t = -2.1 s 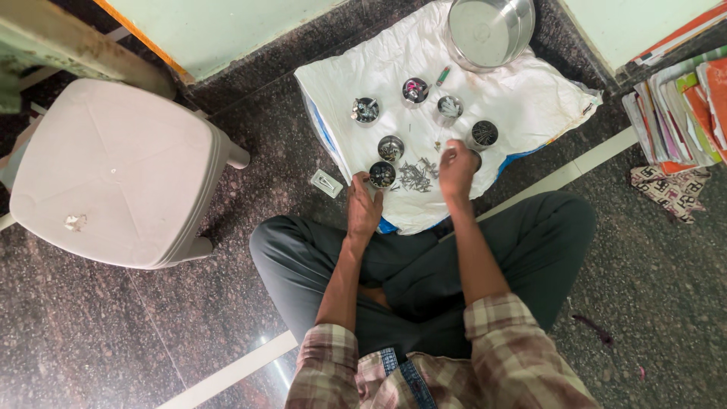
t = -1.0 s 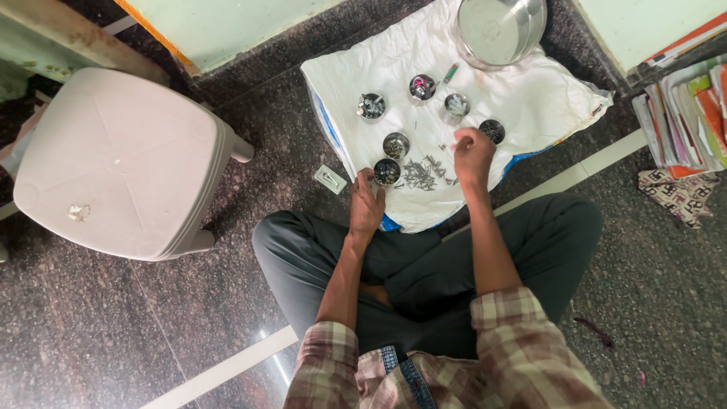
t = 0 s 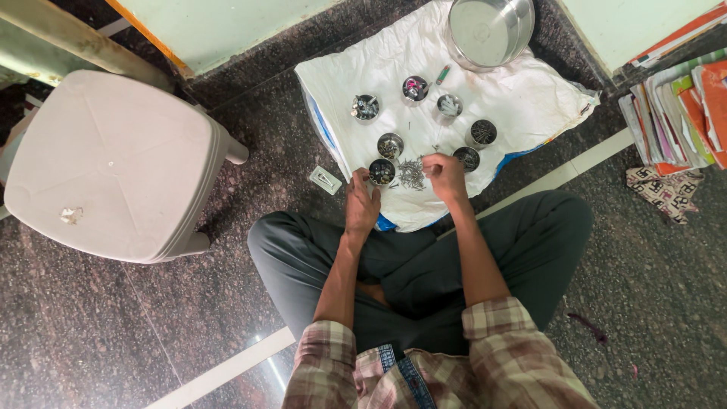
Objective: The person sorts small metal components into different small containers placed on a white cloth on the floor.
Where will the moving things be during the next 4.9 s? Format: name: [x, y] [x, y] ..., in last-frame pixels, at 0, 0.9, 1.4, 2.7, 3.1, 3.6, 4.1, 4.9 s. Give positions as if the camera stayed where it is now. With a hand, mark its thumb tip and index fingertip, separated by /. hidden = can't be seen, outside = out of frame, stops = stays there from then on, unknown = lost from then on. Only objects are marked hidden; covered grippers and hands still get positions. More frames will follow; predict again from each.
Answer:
right hand: [433, 166]/[425, 159] [408, 170]/[407, 160] [426, 160]/[428, 150] [414, 168]/[418, 166] [415, 160]/[411, 155] [412, 166]/[415, 162] [438, 147]/[434, 144] [420, 178]/[424, 174]

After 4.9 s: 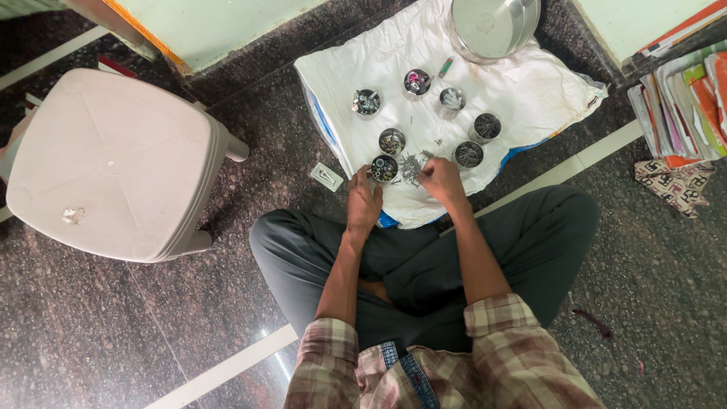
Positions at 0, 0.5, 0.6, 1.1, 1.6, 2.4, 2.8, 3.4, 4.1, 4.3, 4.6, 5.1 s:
right hand: [419, 177]/[423, 174] [420, 155]/[420, 152] [433, 157]/[432, 156] [411, 185]/[416, 182] [408, 156]/[407, 152] [405, 182]/[407, 177] [424, 150]/[423, 143] [427, 169]/[426, 160] [419, 151]/[416, 142] [427, 155]/[425, 147] [420, 168]/[421, 164] [411, 162]/[409, 154]

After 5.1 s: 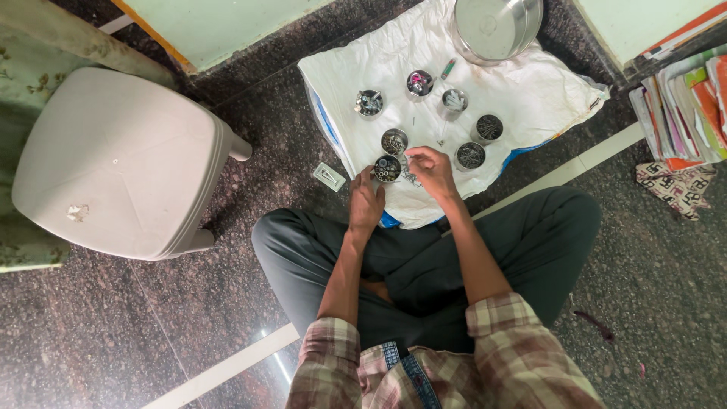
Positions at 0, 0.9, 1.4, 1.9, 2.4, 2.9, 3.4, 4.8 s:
small steel cup of dark nails: [470, 157] [470, 157] [470, 157] [470, 157] [470, 157] [470, 157] [470, 157] [454, 145]
right hand: [413, 162]/[412, 154] [417, 160]/[419, 156] [418, 160]/[421, 157] [396, 167]/[393, 165] [399, 164]/[400, 161] [456, 144]/[456, 133] [435, 156]/[431, 148] [441, 156]/[460, 128]

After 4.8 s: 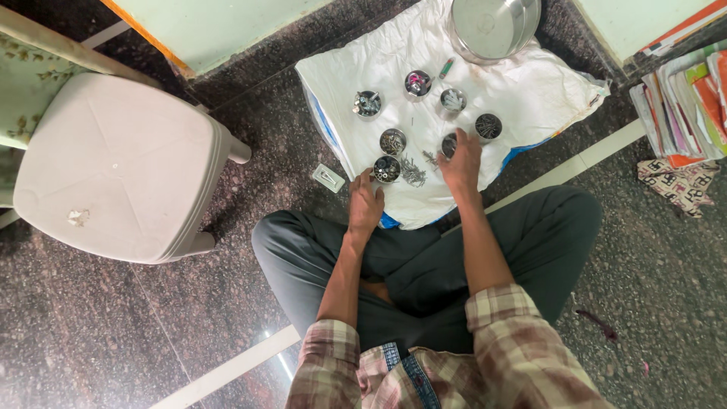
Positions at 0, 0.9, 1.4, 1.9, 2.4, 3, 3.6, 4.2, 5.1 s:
small steel cup of dark nails: [452, 145] [434, 135] stops
right hand: [439, 156]/[458, 128] [435, 163]/[431, 160] [446, 156]/[443, 154] [438, 160]/[434, 157] [421, 160]/[419, 157] [402, 161]/[399, 156] [451, 141]/[452, 129] [437, 163]/[441, 158] [438, 154]/[441, 156]

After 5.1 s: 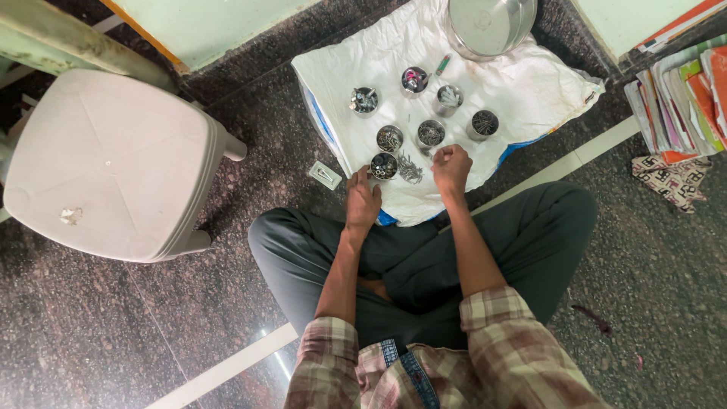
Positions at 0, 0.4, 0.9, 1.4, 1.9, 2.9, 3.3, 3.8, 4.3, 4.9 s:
right hand: [437, 153]/[440, 155] [407, 147]/[404, 139] [458, 156]/[459, 152] [438, 165]/[431, 153] [413, 171]/[419, 155] [416, 164]/[415, 160] [422, 159]/[420, 155] [415, 155]/[414, 151] [420, 155]/[420, 150] [448, 132]/[448, 125]

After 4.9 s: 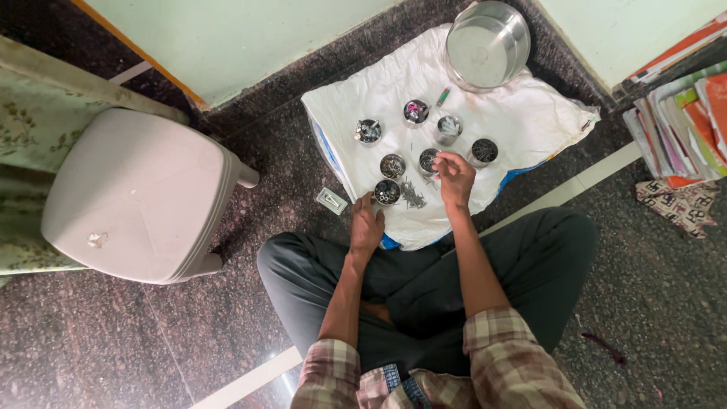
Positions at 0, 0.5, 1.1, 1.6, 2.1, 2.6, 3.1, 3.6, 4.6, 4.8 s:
right hand: [437, 161]/[438, 155] [444, 169]/[442, 162] [408, 194]/[410, 190] [419, 183]/[419, 180] [419, 180]/[420, 178] [417, 183]/[416, 180] [433, 171]/[429, 165] [420, 188]/[419, 181] [427, 191]/[428, 189] [426, 190]/[426, 183]

